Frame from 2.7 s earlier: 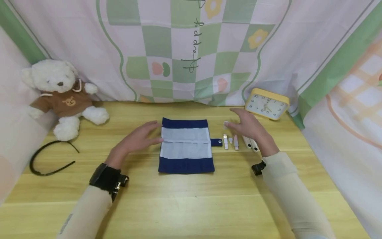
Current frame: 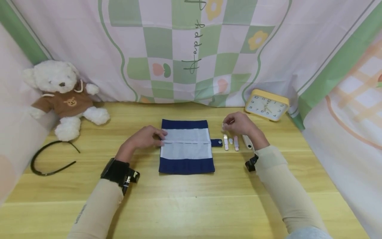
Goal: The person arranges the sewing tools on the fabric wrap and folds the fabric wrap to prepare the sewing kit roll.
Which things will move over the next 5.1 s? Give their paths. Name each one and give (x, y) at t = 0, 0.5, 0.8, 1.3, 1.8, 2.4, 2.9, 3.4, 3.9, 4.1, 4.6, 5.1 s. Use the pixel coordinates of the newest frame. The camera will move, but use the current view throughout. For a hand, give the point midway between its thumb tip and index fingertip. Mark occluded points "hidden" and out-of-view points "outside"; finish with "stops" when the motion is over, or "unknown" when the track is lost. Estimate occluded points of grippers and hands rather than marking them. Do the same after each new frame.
small whitish thread spool: (224, 126) (217, 126) (211, 126) (198, 125) (184, 126) (171, 132) (166, 135) (166, 137) (167, 140) stops
right hand: (231, 126) (225, 122) (218, 121) (205, 121) (192, 124) (179, 129) (174, 133) (174, 134) (173, 135) (174, 135) (175, 137) (178, 135)

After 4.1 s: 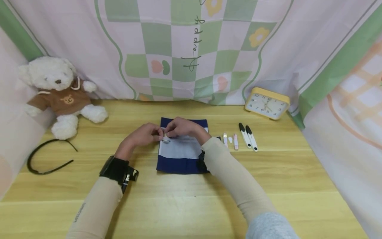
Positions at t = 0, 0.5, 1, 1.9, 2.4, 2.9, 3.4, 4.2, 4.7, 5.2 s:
white thread snips with black cap: (251, 138) (251, 138) (251, 138) (251, 138) (251, 138) (251, 138) (251, 138) (251, 138) (253, 135) (249, 129)
left hand: (170, 138) (171, 139) (172, 137) (181, 135) (182, 137) (182, 140) (181, 143) stops
right hand: (173, 134) (174, 136) (177, 134) (213, 125) (226, 124) (243, 121) (256, 126) (255, 130) (257, 125) (253, 119)

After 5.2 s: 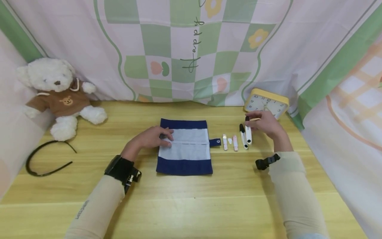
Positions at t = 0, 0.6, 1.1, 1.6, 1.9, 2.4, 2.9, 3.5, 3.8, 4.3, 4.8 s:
white thread snips with black cap: (248, 130) (236, 127) (222, 124) (212, 123) (207, 123) (200, 121) (194, 122) (187, 124) (183, 126) (181, 127) (179, 131)
right hand: (253, 120) (241, 115) (228, 112) (219, 112) (214, 111) (208, 109) (203, 109) (197, 112) (194, 114) (191, 117) (189, 120)

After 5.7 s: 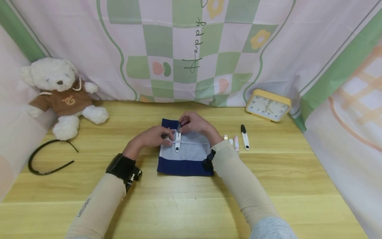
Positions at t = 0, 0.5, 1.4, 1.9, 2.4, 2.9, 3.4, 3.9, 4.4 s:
white thread snips with black cap: (178, 137) (178, 143) (178, 146) stops
left hand: (181, 144) (181, 143) (182, 140) (189, 139) (190, 141) stops
right hand: (187, 126) (187, 132) (188, 132) (199, 124) (220, 121) (242, 120) (252, 125) (249, 130) (250, 128)

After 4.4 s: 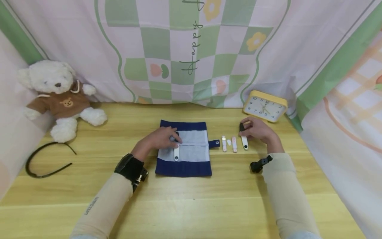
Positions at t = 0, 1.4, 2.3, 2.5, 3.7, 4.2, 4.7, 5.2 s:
white thread snips with black cap: (244, 136) (227, 125) (206, 123) (201, 124) (188, 128) (186, 132) (186, 136) (185, 140)
right hand: (247, 128) (234, 115) (213, 113) (209, 114) (196, 119) (195, 123) (194, 127) (193, 131)

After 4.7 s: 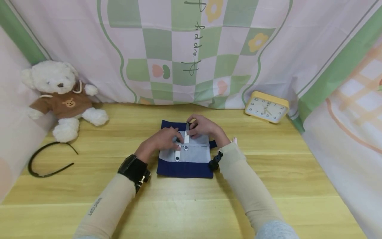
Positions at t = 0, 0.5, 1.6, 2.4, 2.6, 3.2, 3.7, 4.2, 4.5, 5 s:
white thread snips with black cap: (187, 136) (186, 140) (186, 147) stops
left hand: (190, 146) (190, 146) (190, 145) (201, 128) (203, 123) (206, 128) (204, 140) (200, 146) stops
right hand: (195, 127) (194, 131) (195, 137) (218, 131) (222, 132) (233, 135) (234, 139) (233, 139) stops

